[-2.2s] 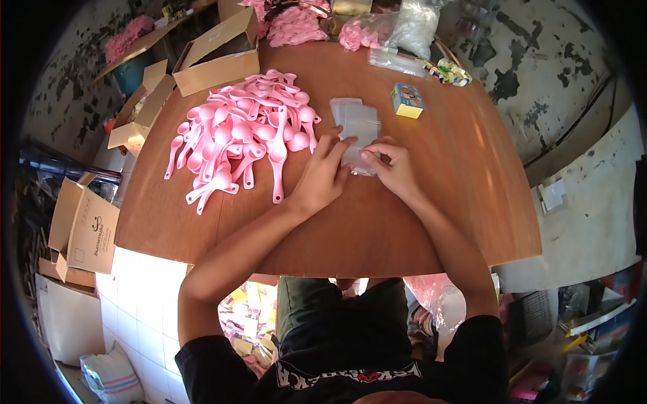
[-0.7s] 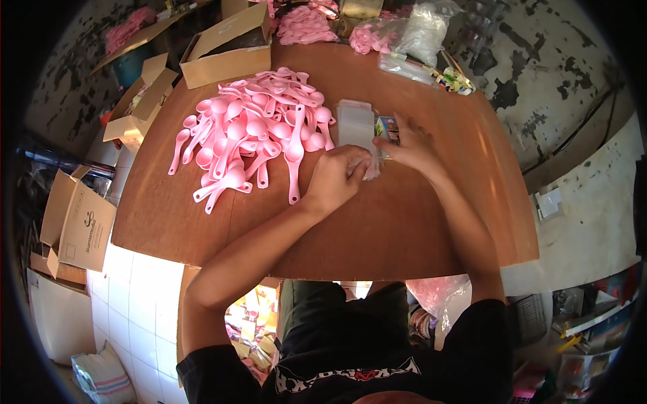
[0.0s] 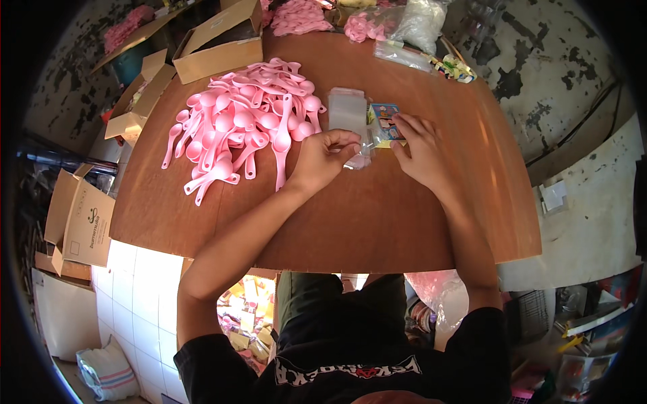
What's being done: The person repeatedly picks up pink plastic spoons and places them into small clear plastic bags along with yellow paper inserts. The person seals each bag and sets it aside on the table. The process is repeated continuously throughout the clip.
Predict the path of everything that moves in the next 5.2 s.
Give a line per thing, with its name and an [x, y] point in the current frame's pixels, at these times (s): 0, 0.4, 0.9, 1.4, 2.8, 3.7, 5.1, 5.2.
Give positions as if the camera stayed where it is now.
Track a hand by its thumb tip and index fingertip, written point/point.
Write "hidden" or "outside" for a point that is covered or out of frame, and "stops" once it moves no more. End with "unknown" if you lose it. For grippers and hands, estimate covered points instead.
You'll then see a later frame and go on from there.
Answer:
clear plastic bag: [356, 154] [355, 154] [359, 155] [364, 159] hidden [348, 165] [284, 210] [285, 210]
yellow-backed printed card: [386, 120] [389, 118] [398, 130] [369, 154] hidden [325, 146] [232, 198] [234, 198]
pink plastic spoon: [284, 123] [284, 123] [284, 123] [284, 123] [284, 123] [284, 123] [353, 172] [357, 185]
left hand: [356, 150]/[356, 140] [357, 147]/[355, 132] [365, 150]/[363, 116] [369, 153]/[368, 124] [382, 162]/[388, 156] [314, 163]/[336, 161] [231, 188]/[261, 165] [227, 189]/[257, 166]
right hand: [396, 133]/[397, 121] [412, 131]/[411, 122] [429, 120]/[426, 115] [393, 143]/[392, 133] [379, 173]/[380, 164] [371, 181]/[361, 164] [370, 161]/[361, 153] [377, 179]/[367, 170]

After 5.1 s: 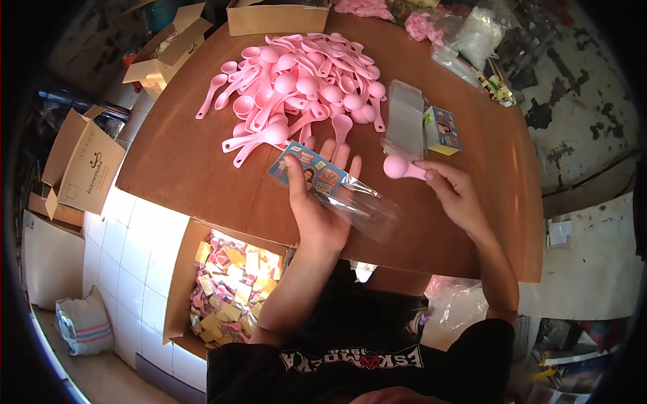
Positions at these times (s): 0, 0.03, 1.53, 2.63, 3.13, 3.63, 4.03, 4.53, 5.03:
clear plastic bag: [339, 192] [339, 192] [476, 166] [459, 228] [471, 247] [456, 219] [452, 217] [459, 208] [450, 195]
yellow-backed printed card: [306, 171] [307, 171] [465, 170] [456, 255] [440, 272] [433, 252] [429, 247] [439, 235] [449, 210]
pink plastic spoon: [412, 170] [414, 183] [483, 176] [451, 252] [453, 269] [442, 236] [440, 230] [451, 221] [457, 201]
left hand: [288, 157]/[319, 140] [282, 158]/[313, 139] [436, 200]/[415, 146] [450, 213]/[458, 197] [453, 233]/[469, 210] [433, 205]/[437, 169] [432, 202]/[434, 168] [443, 195]/[446, 176] [447, 207]/[438, 143]
right hand: [427, 162]/[418, 152] [430, 181]/[422, 170] [507, 179]/[502, 165] [477, 204]/[485, 197] [501, 227]/[508, 225] [535, 290]/[534, 292] [553, 221]/[550, 222] [504, 191]/[504, 180] [467, 189]/[465, 179]

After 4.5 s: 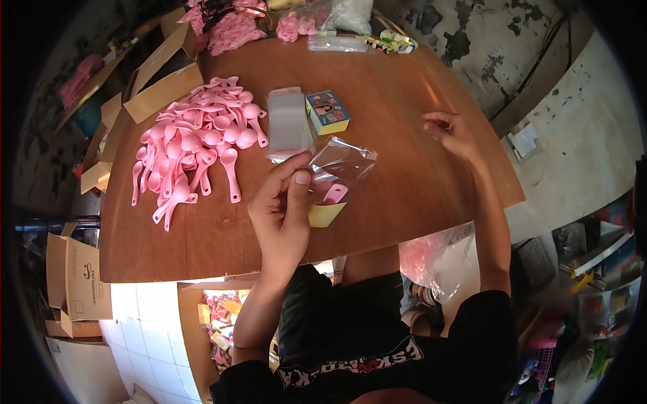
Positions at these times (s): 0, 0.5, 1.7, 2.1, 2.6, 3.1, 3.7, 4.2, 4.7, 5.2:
clear plastic bag: [334, 177] [310, 171] [294, 203] [296, 207] [289, 225] [280, 249] hidden hidden hidden hidden
yellow-backed printed card: [326, 213] [317, 185] [296, 215] [298, 218] [294, 239] [284, 260] hidden hidden hidden hidden
pink plastic spoon: [333, 194] [319, 172] [300, 183] [302, 186] [293, 205] [278, 228] hidden hidden hidden hidden
clear plastic bag: hidden hidden hidden hidden hidden hidden [269, 125] [285, 133] [266, 175] [265, 162]
yellow-backed printed card: hidden hidden hidden hidden hidden hidden [306, 109] [306, 109] [306, 109] [325, 108]
left hand: [304, 175]/[306, 154] [317, 183]/[271, 133] [265, 189]/[271, 179] [263, 197]/[272, 190] [288, 239]/[267, 194] [264, 259]/[260, 252] [240, 347]/[239, 346] [202, 312]/[192, 309] [260, 179]/[262, 160] [280, 147]/[276, 130]
right hand: [426, 131]/[422, 121] [322, 156]/[320, 147] [314, 178]/[302, 176] [313, 189]/[306, 180] [305, 218]/[296, 201] [293, 242]/[279, 225] [295, 220]/[284, 208] [297, 142]/[298, 137] [287, 178]/[288, 178] [343, 126]/[338, 113]

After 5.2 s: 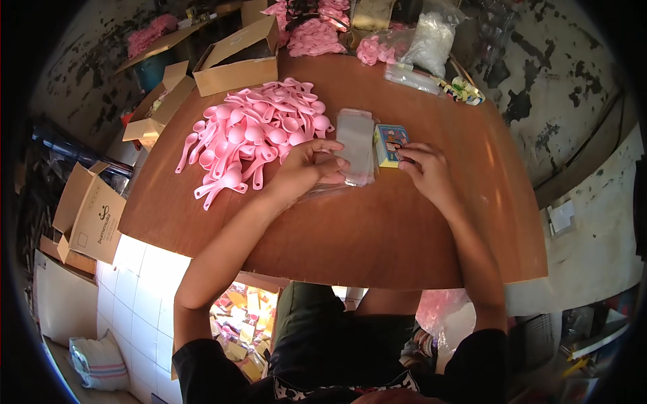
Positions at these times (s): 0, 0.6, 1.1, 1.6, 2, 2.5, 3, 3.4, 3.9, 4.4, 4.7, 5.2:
clear plastic bag: [326, 177] [326, 180] [339, 189] [351, 184] [353, 189] [347, 187] [296, 231] [268, 220] [281, 211] [305, 219] [334, 171] [329, 226]
yellow-backed printed card: [394, 142] [400, 132] [367, 179] [348, 186] [345, 196] [333, 192] [283, 260] [253, 247] [263, 240] [292, 253] [323, 195] [308, 259]
pink plastic spoon: [284, 173] [284, 173] [284, 173] [284, 173] [284, 173] [284, 173] [284, 173] [299, 162] [320, 148] [320, 200] [345, 169] [336, 216]
left hand: [342, 167]/[341, 149] [340, 169]/[335, 137] [358, 196]/[358, 150] [356, 184]/[355, 144] [365, 176]/[369, 165] [371, 181]/[373, 152] [315, 237]/[311, 205] [296, 229]/[295, 196] [304, 229]/[302, 198] [329, 238]/[322, 200] [335, 225]/[312, 168] [338, 189]/[344, 182]
right hand: [403, 163]/[402, 149] [423, 142]/[423, 136] [390, 170]/[391, 162] [378, 181]/[373, 174] [371, 188]/[365, 176] [356, 191]/[354, 182] [314, 168]/[298, 156] [309, 175]/[295, 168] [321, 151]/[329, 125] [329, 173]/[326, 161] [359, 158]/[347, 146] [361, 184]/[357, 166]

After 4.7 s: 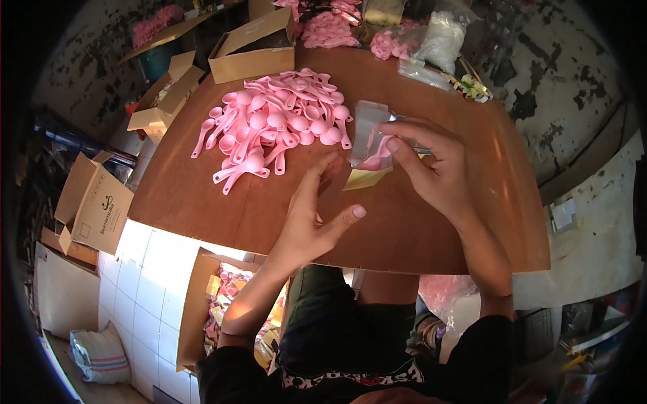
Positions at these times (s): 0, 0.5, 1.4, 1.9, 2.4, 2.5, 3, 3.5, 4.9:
clear plastic bag: [373, 157] [363, 209] [376, 188] [381, 191] [380, 186] [392, 162] [375, 200] [378, 205] hidden
yellow-backed printed card: [366, 178] [346, 240] [369, 217] [369, 214] [376, 207] [391, 187] [373, 216] [376, 219] hidden
pink plastic spoon: [378, 156] [368, 200] [357, 191] [365, 190] [371, 184] [388, 159] [362, 184] [367, 189] hidden
left hand: [363, 210]/[342, 155] [369, 175]/[374, 169] [356, 170]/[365, 147] [363, 164]/[374, 149] [375, 167]/[373, 147] [372, 169]/[359, 132] [375, 186]/[374, 164] [358, 180]/[368, 172] [274, 332]/[270, 309]
right hand: [390, 146]/[380, 135] [392, 171]/[390, 154] [475, 132]/[463, 129] [487, 163]/[493, 155] [394, 171]/[390, 158] [408, 156]/[407, 146] [399, 173]/[393, 159] [400, 182]/[394, 175] [382, 176]/[379, 160]

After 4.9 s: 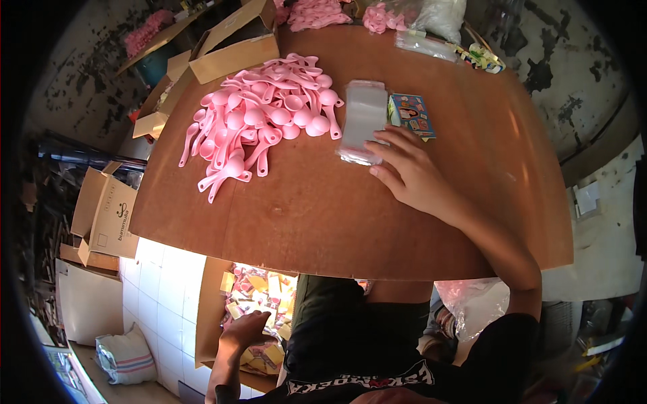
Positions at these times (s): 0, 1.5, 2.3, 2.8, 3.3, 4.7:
clear plastic bag: [363, 123] [322, 142] [316, 181] [346, 159] [362, 147] [343, 207]
yellow-backed printed card: [412, 114] [407, 117] [353, 124] [321, 169] hidden [330, 215]
left hand: [278, 333]/[274, 310] [325, 128]/[327, 120] [344, 150]/[349, 148] [350, 149]/[357, 132] [353, 152]/[360, 134] [370, 201]/[378, 165]
right hand: [375, 169]/[371, 150] [420, 143]/[414, 125] [392, 103]/[393, 94] [359, 153]/[348, 141] [356, 170]/[348, 154] [318, 74]/[316, 68]

